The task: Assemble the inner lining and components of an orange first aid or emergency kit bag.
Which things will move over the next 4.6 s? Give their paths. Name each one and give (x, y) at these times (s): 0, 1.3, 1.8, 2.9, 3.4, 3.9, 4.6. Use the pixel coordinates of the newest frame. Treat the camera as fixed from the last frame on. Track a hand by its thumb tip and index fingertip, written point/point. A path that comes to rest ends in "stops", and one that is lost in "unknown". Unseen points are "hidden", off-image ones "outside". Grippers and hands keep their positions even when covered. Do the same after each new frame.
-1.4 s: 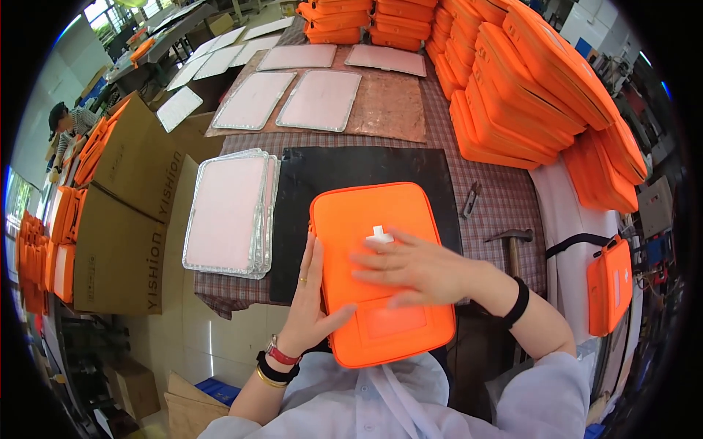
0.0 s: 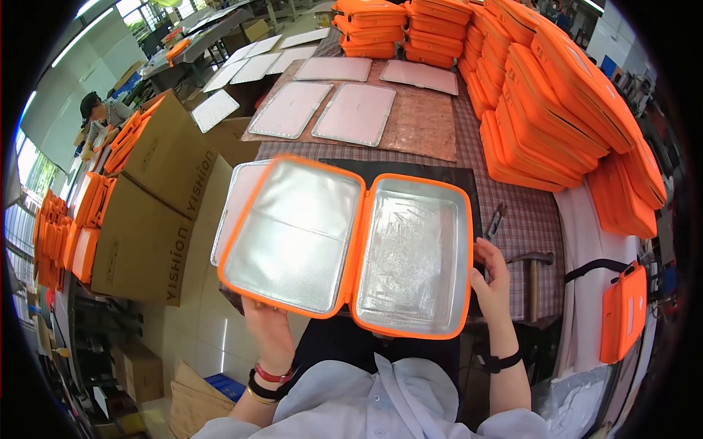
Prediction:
orange zippered case: (354, 248) (372, 253) (367, 251) (372, 255) (378, 254) (379, 252) (377, 258)
silver lining panel with elastic strap: (355, 114) (404, 104) (473, 147) (423, 262) (421, 263) (421, 264) (418, 271)
left hand: (257, 307)/(255, 272) (272, 293)/(279, 280) (331, 328)/(309, 298) (391, 345)/(357, 282) (385, 346)/(413, 311) (384, 331)/(414, 316) (380, 336)/(412, 322)
right hand: (470, 270)/(476, 242) (434, 80)/(433, 57) (540, 103)/(535, 81) (451, 212)/(442, 194) (446, 226)/(442, 196) (444, 227)/(441, 195) (471, 210)/(469, 193)

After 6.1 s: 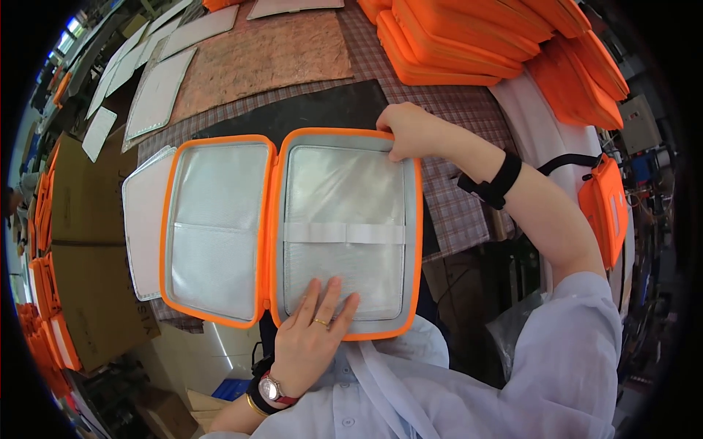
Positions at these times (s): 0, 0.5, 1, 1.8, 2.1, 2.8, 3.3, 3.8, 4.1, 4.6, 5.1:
silver lining panel with elastic strap: (345, 232) (347, 231) (342, 232) (343, 221) stops
metal thread snips: hidden hidden hidden (424, 128) (424, 128) (432, 129) (437, 129) (451, 212) (433, 228) (406, 228) (398, 221)
left hand: (328, 320)/(356, 296) (326, 319)/(353, 295) (324, 318)/(351, 294) (333, 308)/(358, 283) (339, 313)/(354, 284) (363, 258)/(374, 223) (375, 250)/(376, 236) (377, 234)/(369, 232) (381, 241)/(375, 237) (390, 236)/(383, 234) (388, 237)/(382, 234)
right hand: (397, 159)/(387, 143) (403, 156)/(388, 143) (376, 152)/(364, 126) (338, 175)/(305, 158) (393, 185)/(382, 179) (410, 118)/(418, 109) (441, 128)/(437, 118) (446, 219)/(442, 190) (436, 238)/(435, 221) (407, 220)/(404, 212) (407, 205)/(394, 207)

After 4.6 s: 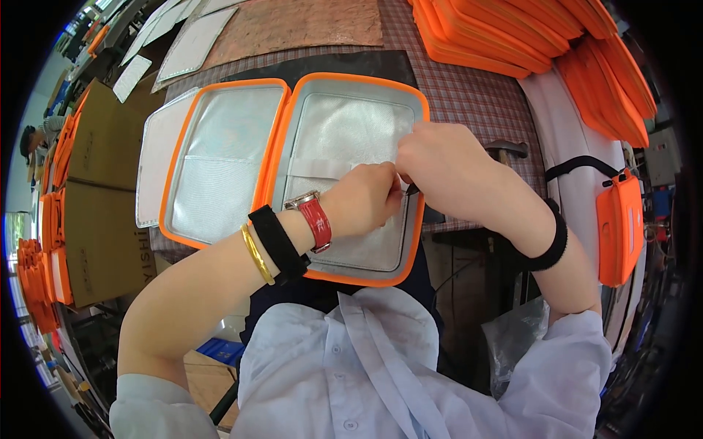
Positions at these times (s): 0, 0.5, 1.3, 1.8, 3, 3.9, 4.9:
metal thread snips: (413, 188) (406, 182) (404, 184) (405, 184) (474, 121) stops
left hand: (396, 197)/(390, 196) (394, 198)/(388, 195) (393, 203)/(390, 194) (393, 201)/(390, 195) (362, 244)/(376, 209) (354, 239)/(385, 200) (355, 242)/(387, 204)
right hand: (415, 181)/(412, 172) (417, 168)/(404, 168) (419, 171)/(400, 177) (419, 174)/(401, 179) (437, 168)/(441, 147) (430, 170)/(433, 154) (409, 186)/(421, 155)

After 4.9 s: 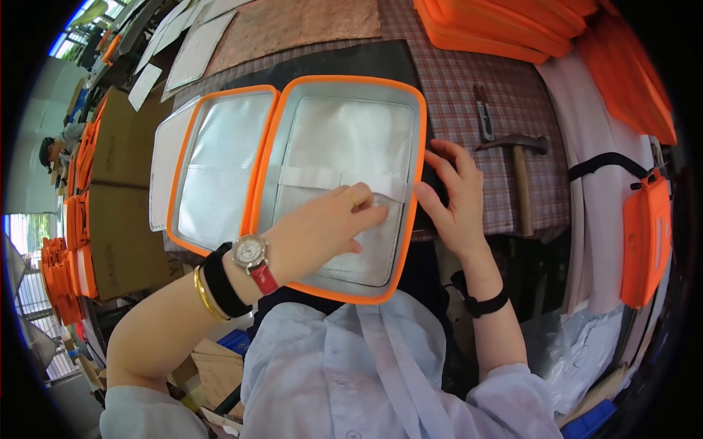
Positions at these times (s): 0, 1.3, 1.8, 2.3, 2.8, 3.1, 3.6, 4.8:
left hand: (353, 248)/(386, 209) (350, 245)/(386, 208) (355, 242)/(392, 205) (353, 246)/(385, 211) (346, 246)/(382, 215) (350, 246)/(385, 211) (349, 246)/(380, 214) (381, 204)/(378, 176)

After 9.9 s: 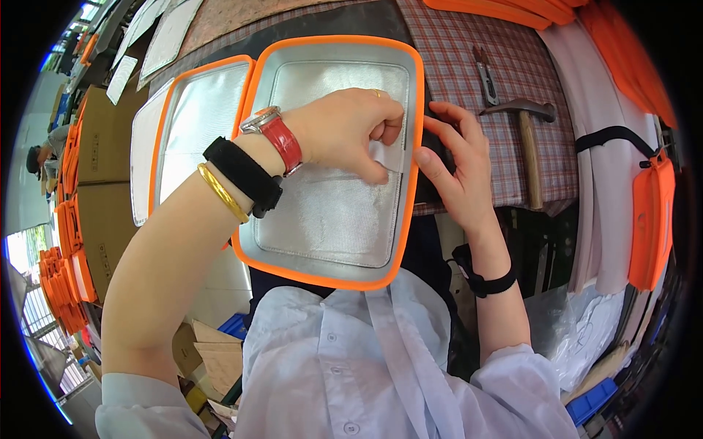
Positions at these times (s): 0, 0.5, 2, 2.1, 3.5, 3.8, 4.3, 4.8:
left hand: (376, 172)/(380, 140) (374, 168)/(381, 139) (356, 217)/(374, 182) (356, 216)/(374, 183) (360, 223)/(383, 185) (361, 211)/(379, 189) (370, 189)/(365, 178) (172, 270)/(167, 278)
right hand: (407, 157)/(420, 123) (409, 156)/(422, 122) (420, 150)/(423, 124) stops

